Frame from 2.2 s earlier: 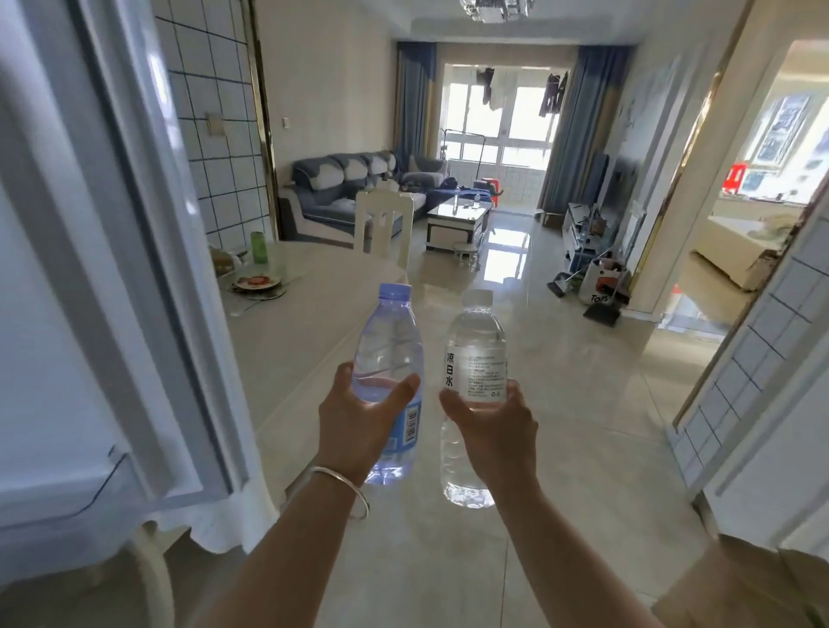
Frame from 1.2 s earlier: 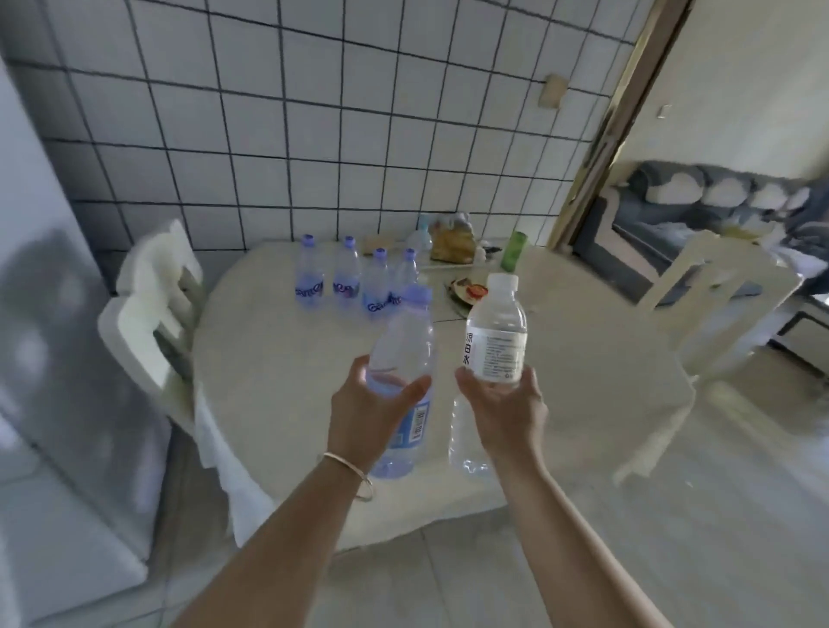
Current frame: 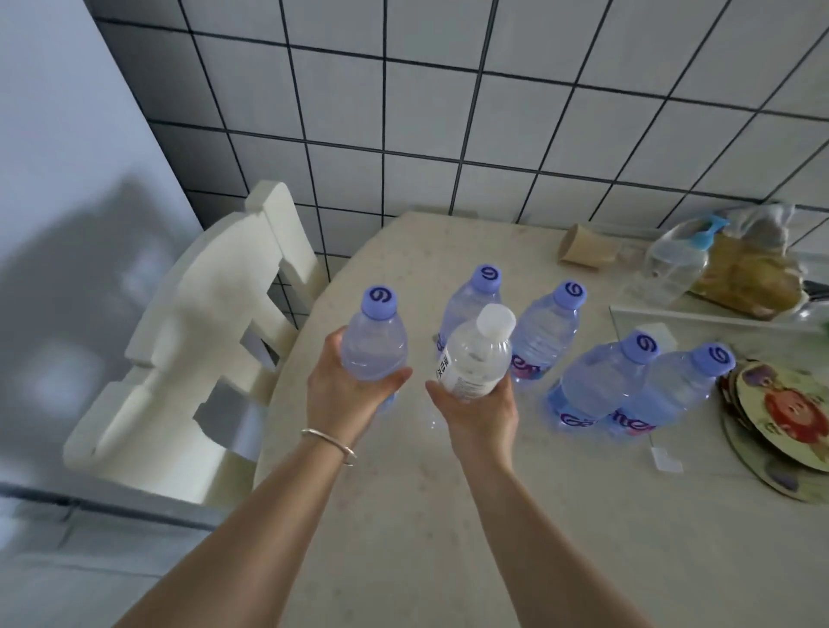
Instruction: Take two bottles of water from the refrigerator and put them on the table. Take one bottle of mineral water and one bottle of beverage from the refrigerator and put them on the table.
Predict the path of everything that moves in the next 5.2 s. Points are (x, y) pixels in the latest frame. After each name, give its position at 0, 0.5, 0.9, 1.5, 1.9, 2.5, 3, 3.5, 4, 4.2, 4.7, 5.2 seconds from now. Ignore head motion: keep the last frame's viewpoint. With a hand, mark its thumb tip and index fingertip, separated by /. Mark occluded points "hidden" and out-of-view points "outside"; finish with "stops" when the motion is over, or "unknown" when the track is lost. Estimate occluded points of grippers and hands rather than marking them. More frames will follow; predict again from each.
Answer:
blue-tinted water bottle with blue label: (374, 347) (380, 347) (382, 353) (385, 371) (385, 371) (385, 371) (385, 371) (385, 371) hidden hidden hidden hidden
left hand: (407, 369)/(367, 349) (409, 368)/(371, 334) (415, 378)/(373, 347) (414, 429)/(324, 357) outside unknown
right hand: (427, 384)/(470, 366) (422, 379)/(461, 358) (419, 385)/(460, 357) (473, 440)/(533, 366) outside unknown

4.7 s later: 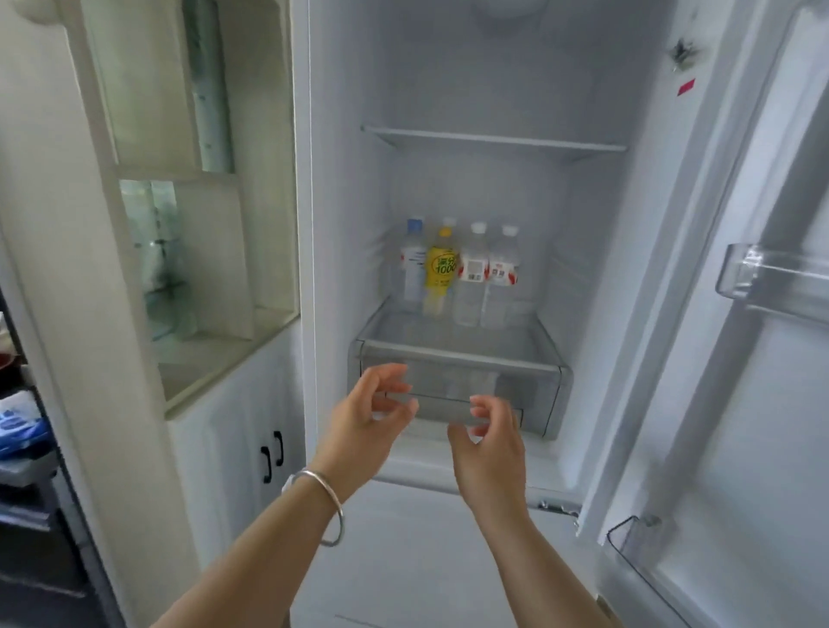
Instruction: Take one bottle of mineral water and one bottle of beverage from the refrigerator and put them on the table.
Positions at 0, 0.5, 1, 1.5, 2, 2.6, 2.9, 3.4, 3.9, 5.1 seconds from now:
clear mineral water bottle with blue cap: (412, 265) (412, 265) (412, 265) (413, 262) (403, 261) (424, 298) (461, 399) hidden hidden outside
yellow-label beverage bottle: (440, 272) (440, 272) (440, 272) (442, 268) (436, 268) (481, 318) (530, 458) hidden hidden outside
left hand: (415, 401)/(412, 371) (412, 315)/(409, 296) (422, 285)/(406, 266) (424, 276)/(408, 261) (420, 272)/(406, 264) (445, 300)/(434, 291) (481, 416)/(474, 393) unknown
right hand: (452, 423)/(466, 396) (432, 318)/(444, 305) (427, 289)/(442, 275) (426, 283)/(455, 266) (415, 277)/(442, 269) (452, 307)/(492, 313) (493, 422)/(559, 454) unknown

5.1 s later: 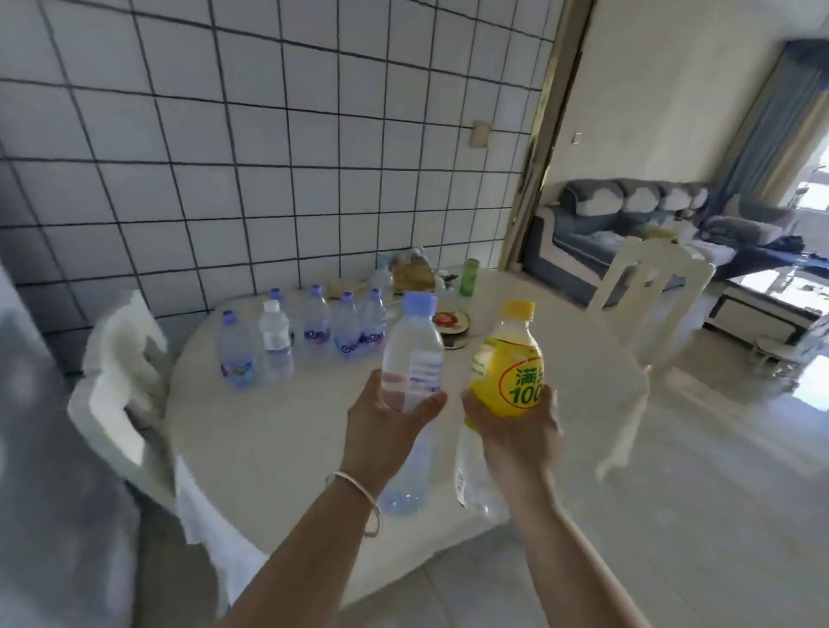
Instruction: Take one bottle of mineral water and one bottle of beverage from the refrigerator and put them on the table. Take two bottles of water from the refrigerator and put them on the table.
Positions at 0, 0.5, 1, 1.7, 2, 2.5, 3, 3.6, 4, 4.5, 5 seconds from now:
clear mineral water bottle with blue cap: (409, 401) (346, 313) (324, 315) (314, 340) (315, 340) (320, 342) (320, 342) (320, 342) (320, 342) (320, 342) hidden
yellow-label beverage bottle: (500, 401) (401, 319) (364, 318) (353, 345) (353, 347) (349, 343) (349, 343) (349, 343) (349, 343) (349, 343) hidden
left hand: (446, 393)/(411, 380) (367, 301)/(352, 324) (343, 323)/(325, 316) (331, 344)/(305, 336) (336, 348)/(310, 336) (328, 359)/(297, 352) (337, 370)/(316, 354) (252, 576)/(246, 567) unknown
right hand: (468, 387)/(513, 391) (381, 313)/(407, 311) (346, 324)/(366, 315) (336, 353)/(355, 337) (337, 358)/(353, 340) (353, 345)/(369, 336) (370, 348)/(372, 334) (281, 536)/(274, 503) unknown

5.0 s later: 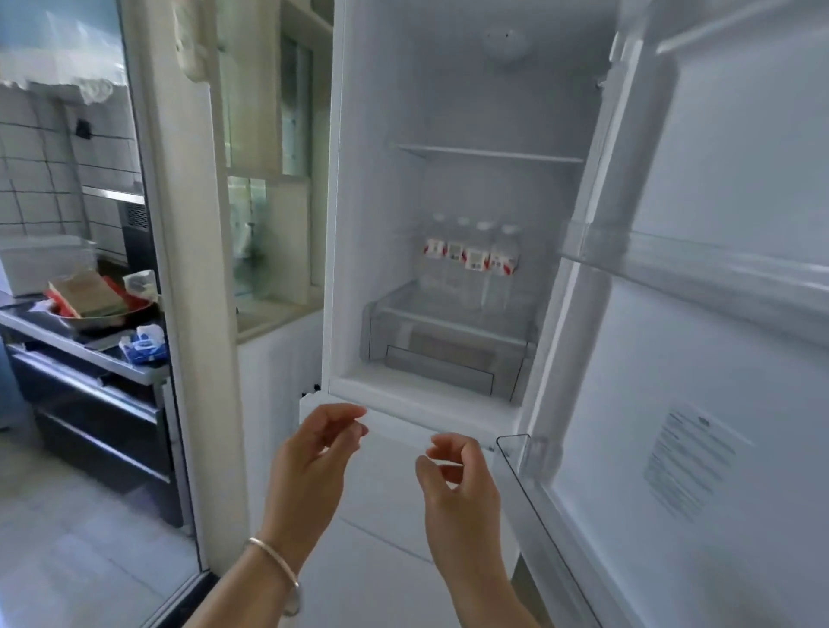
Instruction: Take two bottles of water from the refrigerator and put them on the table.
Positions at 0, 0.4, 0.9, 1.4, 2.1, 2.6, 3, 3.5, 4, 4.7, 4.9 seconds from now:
red-and-white label water bottle: (475, 267) (475, 267) (475, 267) (475, 267) (480, 264) (481, 266) (469, 266) (428, 308) (416, 485) hidden hidden
red-and-white label water bottle: (501, 271) (501, 271) (501, 271) (501, 271) (504, 267) (509, 270) (499, 268) (465, 323) (422, 586) hidden hidden
left hand: (360, 424)/(367, 419) (359, 320)/(367, 313) (402, 294)/(405, 287) (460, 271)/(456, 256) (490, 267)/(482, 251) (490, 270)/(481, 252) (478, 270)/(469, 253) (418, 307)/(442, 300) (392, 497)/(442, 477) unknown
right hand: (420, 456)/(425, 440) (396, 349)/(398, 341) (439, 300)/(443, 292) (489, 275)/(509, 270) (492, 255)/(508, 262) (497, 263)/(508, 266) (489, 256)/(495, 263) (452, 298)/(473, 314) (390, 507)/(465, 566) unknown

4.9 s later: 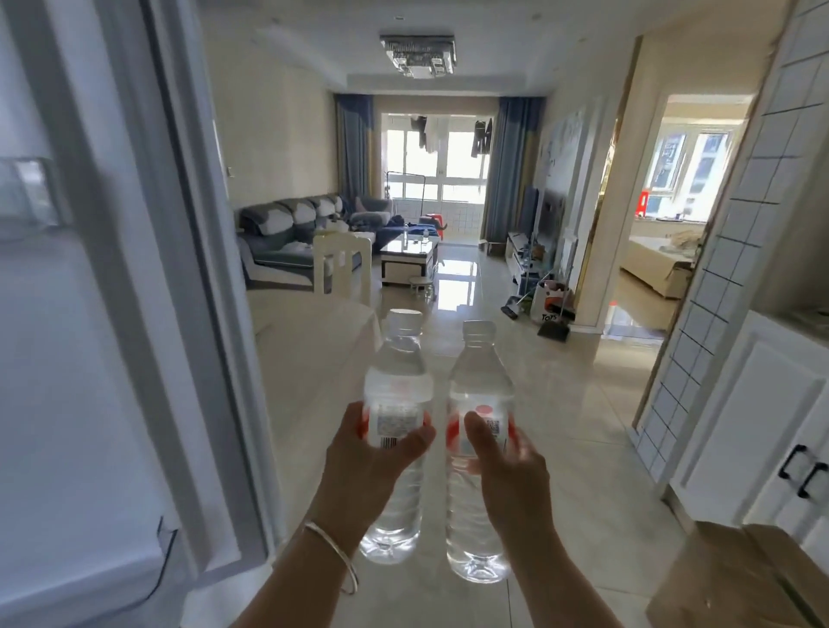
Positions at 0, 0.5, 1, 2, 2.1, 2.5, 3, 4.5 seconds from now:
red-and-white label water bottle: (395, 435) (371, 345) (305, 327) (113, 387) (104, 398) (88, 421) (81, 426) (100, 426)
red-and-white label water bottle: (479, 449) (423, 339) (347, 312) (148, 363) (143, 373) (129, 387) (124, 390) (132, 400)
left hand: (428, 433)/(399, 410) (391, 337)/(367, 331) (320, 319)/(297, 317) (146, 375)/(106, 392) (136, 385)/(97, 402) (119, 409)/(74, 423) (113, 410)/(69, 431) (233, 340)/(197, 342)
right hand: (480, 421)/(472, 420) (413, 317)/(418, 331) (336, 300)/(336, 316) (150, 379)/(149, 370) (141, 391)/(139, 376) (124, 407)/(124, 383) (119, 409)/(120, 385) (239, 333)/(227, 324)

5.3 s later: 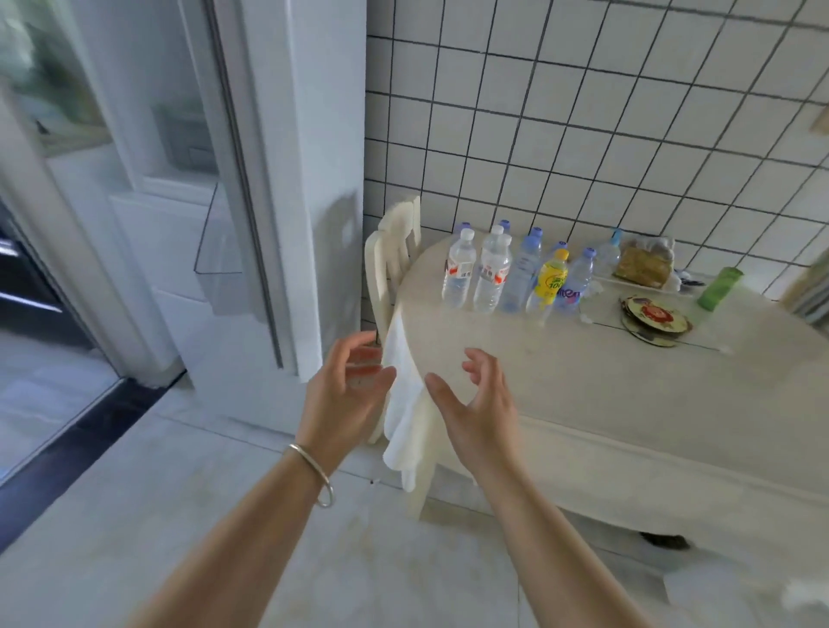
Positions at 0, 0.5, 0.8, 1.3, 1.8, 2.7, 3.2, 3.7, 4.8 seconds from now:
red-and-white label water bottle: hidden (234, 58) (234, 58) (234, 58) (234, 58) (234, 58) (235, 50) (225, 52) (97, 86)
red-and-white label water bottle: hidden (252, 59) (252, 59) (252, 59) (252, 59) (252, 59) (266, 61) (254, 58) (113, 117)
left hand: (395, 368)/(380, 335) (188, 336)/(178, 314) (47, 257)/(38, 236) (16, 171)/(1, 152) (97, 99)/(93, 86) (224, 41)/(219, 40) (238, 24)/(227, 25) (231, 37)/(216, 34) (48, 46)/(89, 42)
right hand: (430, 373)/(464, 346) (191, 352)/(227, 311) (15, 254)/(65, 223) (13, 150)/(49, 138) (122, 101)/(146, 96) (229, 35)/(246, 26) (242, 25)/(258, 17) (226, 18)/(235, 23) (84, 35)/(75, 44)

